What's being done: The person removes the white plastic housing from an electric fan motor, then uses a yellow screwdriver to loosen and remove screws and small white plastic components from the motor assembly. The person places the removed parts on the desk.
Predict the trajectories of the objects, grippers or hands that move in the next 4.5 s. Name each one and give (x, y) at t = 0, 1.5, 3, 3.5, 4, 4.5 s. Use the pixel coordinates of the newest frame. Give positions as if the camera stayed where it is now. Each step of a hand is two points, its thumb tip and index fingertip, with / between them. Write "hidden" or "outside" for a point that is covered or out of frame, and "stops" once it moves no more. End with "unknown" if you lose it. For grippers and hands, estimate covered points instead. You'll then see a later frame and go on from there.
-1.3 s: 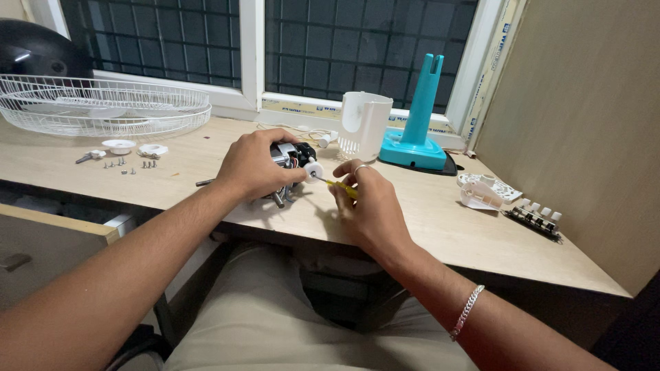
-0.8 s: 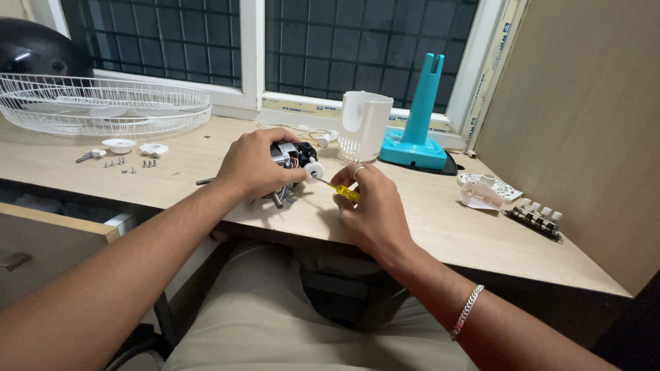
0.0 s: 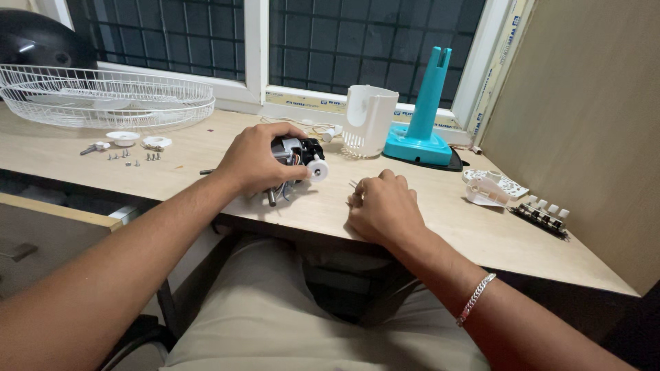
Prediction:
right hand: (354, 203)/(361, 201) (326, 178)/(323, 173) (324, 178)/(327, 177) stops

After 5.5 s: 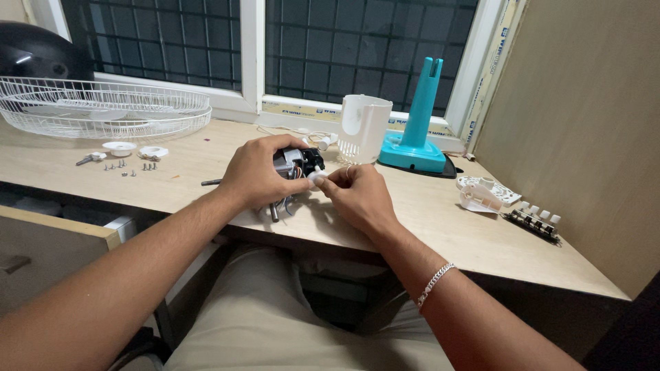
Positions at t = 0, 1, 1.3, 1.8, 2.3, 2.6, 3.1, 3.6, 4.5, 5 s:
electric fan motor: (291, 169) (290, 170) (291, 169) (292, 169) (297, 169) (298, 169) (298, 167) (305, 162) (303, 156) (303, 156)
small metal screw: hidden (319, 183) (322, 181) (330, 173) (331, 170) hidden hidden hidden hidden (327, 163)
left hand: (309, 186)/(305, 154) (308, 186)/(303, 155) (310, 188)/(304, 155) (312, 188)/(306, 155) (315, 203)/(307, 144) (302, 191)/(302, 146) (288, 182)/(301, 153) (304, 177)/(312, 147) (331, 162)/(326, 159) (323, 155)/(326, 163)
right hand: (317, 182)/(325, 187) (323, 188)/(326, 188) (326, 182)/(329, 181) (333, 171)/(334, 175) (336, 167)/(337, 169) (337, 168)/(337, 170) (336, 169)/(337, 170) (332, 173)/(333, 173) (330, 165)/(327, 162) (326, 169)/(329, 164)

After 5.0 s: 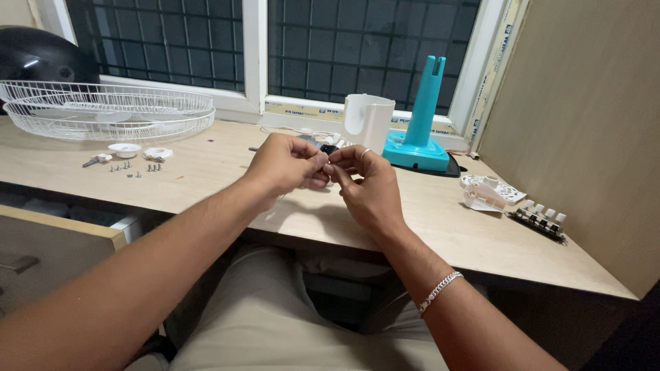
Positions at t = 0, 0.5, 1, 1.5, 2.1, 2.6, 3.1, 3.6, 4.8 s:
left hand: (325, 156)/(328, 163) (296, 172)/(298, 175) (124, 173)/(114, 155) (124, 172)/(125, 161) (122, 177)/(125, 174) (125, 176)/(126, 173) (126, 181)/(132, 173) (245, 141)/(250, 136) (303, 183)/(318, 171)
right hand: (328, 170)/(331, 164) (294, 181)/(299, 171) (219, 178)/(228, 175) (213, 180)/(218, 181) (206, 185)/(210, 186) (208, 190)/(213, 191) (210, 191)/(214, 193) (302, 168)/(304, 168) (332, 185)/(339, 176)

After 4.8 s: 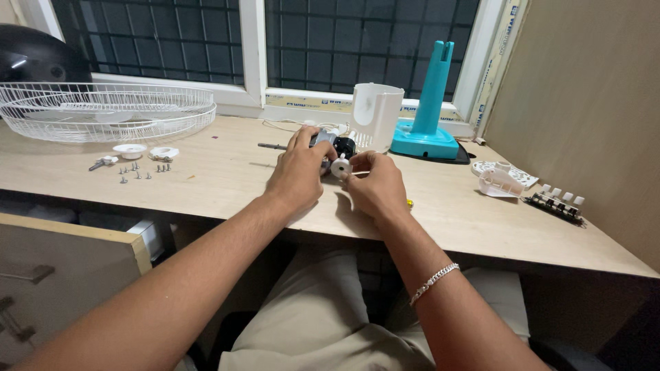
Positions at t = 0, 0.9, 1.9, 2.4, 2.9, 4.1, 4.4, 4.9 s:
yellow screwdriver: (408, 204) (408, 204) (408, 204) (408, 204) (408, 204) (408, 204) (395, 194) (380, 190)
white plastic crank disc: (341, 169) (339, 170) (336, 181) (338, 179) (440, 172) (471, 178) stops
left hand: (315, 174)/(330, 160) (310, 179)/(328, 162) (312, 156)/(326, 149) (321, 155)/(335, 155) (437, 183)/(435, 172) (433, 131)/(433, 126) (331, 119)/(333, 118) (335, 169)/(324, 151)
right hand: (345, 175)/(351, 165) (343, 174)/(351, 167) (342, 172)/(350, 172) (337, 172)/(339, 170) (450, 159)/(443, 170) (493, 160)/(504, 158) (405, 196)/(413, 191) (391, 197)/(397, 194)

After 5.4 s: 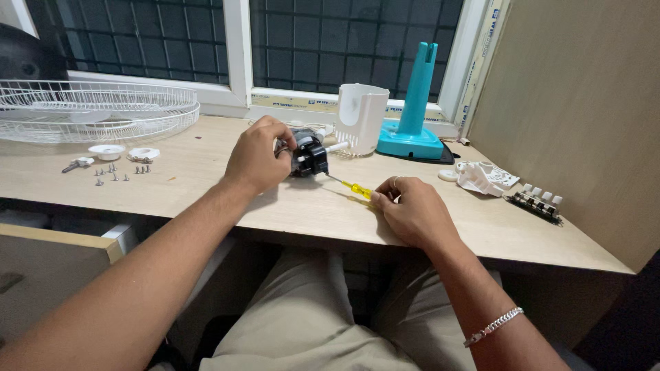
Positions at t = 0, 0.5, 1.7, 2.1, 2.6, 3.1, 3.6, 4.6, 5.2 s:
electric fan motor: (302, 153) (300, 152) (290, 153) (303, 164) (311, 163) stops
yellow screwdriver: (361, 191) (356, 197) (355, 200) (369, 178) (358, 157) (338, 159) (333, 153) (342, 143) (341, 143)
left hand: (281, 154)/(292, 152) (303, 142)/(283, 153) (275, 163)/(267, 144) (281, 168)/(280, 150) (294, 175)/(290, 147) (294, 178)/(293, 152) stops
right hand: (374, 195)/(378, 197) (367, 202)/(372, 199) (369, 197)/(374, 197) (385, 180)/(386, 180) (367, 154)/(368, 156) (342, 150)/(346, 156) (344, 158)/(338, 143) (334, 142)/(341, 117) (339, 138)/(349, 110)

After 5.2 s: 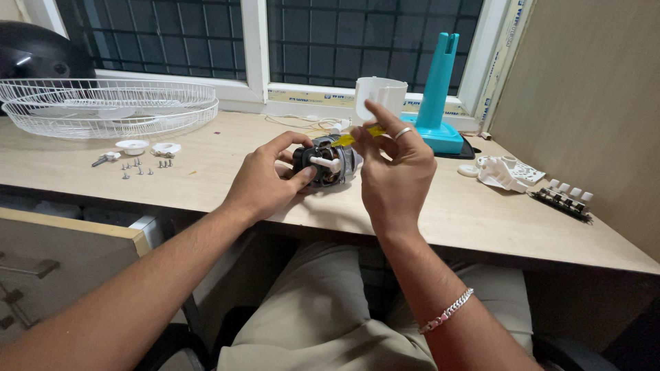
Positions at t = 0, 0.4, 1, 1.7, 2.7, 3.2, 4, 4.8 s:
electric fan motor: (327, 162) (327, 162) (332, 164) (332, 166) (333, 162) (336, 165) (349, 166) (346, 163)
yellow screwdriver: (357, 136) (361, 134) (371, 112) (320, 103) (349, 86) (405, 125) (396, 127) (380, 134)
left hand: (311, 174)/(311, 145) (314, 175)/(312, 146) (327, 184)/(313, 149) (323, 183)/(320, 148) (340, 184)/(326, 157) (332, 144)/(345, 121) (355, 157)/(357, 145) (349, 157)/(354, 138)
right hand: (355, 132)/(366, 102) (351, 133)/(365, 113) (367, 115)/(396, 74) (312, 103)/(319, 65) (345, 80)/(347, 63) (394, 113)/(415, 105) (376, 116)/(405, 110) (359, 129)/(378, 128)

